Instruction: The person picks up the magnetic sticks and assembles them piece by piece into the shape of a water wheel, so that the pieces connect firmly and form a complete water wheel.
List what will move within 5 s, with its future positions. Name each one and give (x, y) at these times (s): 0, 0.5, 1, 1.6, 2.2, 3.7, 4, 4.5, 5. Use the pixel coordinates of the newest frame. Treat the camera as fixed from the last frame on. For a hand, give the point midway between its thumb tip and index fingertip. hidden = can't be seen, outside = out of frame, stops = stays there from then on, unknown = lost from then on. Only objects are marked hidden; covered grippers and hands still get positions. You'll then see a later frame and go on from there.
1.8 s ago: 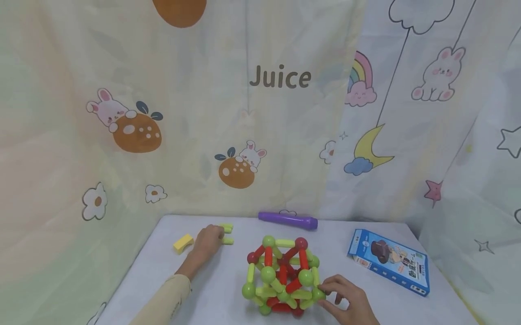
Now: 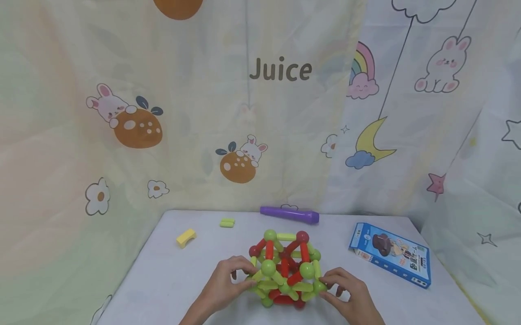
short green magnetic stick: (227, 224) (227, 224) (227, 225) (229, 227) (238, 236) (289, 268) stops
left hand: (261, 280) (232, 233) (223, 227) (224, 229) (234, 239) (285, 270) (286, 273) (283, 273) (238, 222)

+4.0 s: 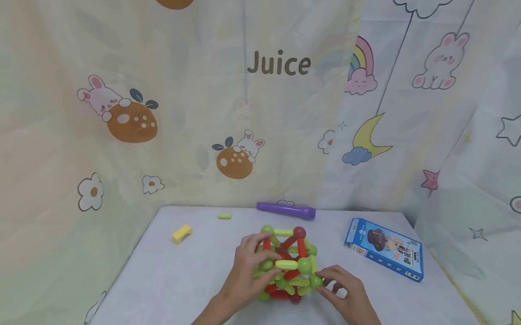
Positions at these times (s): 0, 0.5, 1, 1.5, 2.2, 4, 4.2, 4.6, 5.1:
short green magnetic stick: (225, 216) (225, 216) (225, 216) (225, 216) (228, 260) (259, 317) (259, 317) (262, 318) (294, 315)
left hand: (284, 269) (281, 269) (235, 218) (223, 219) (227, 262) (258, 262) stops

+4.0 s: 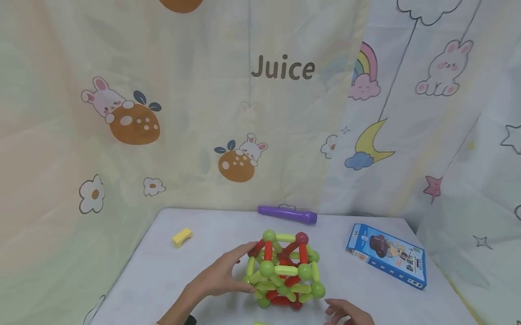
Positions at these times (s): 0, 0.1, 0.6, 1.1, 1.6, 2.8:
short green magnetic stick: (260, 323) (260, 323) outside (297, 322) (320, 285) (311, 281)

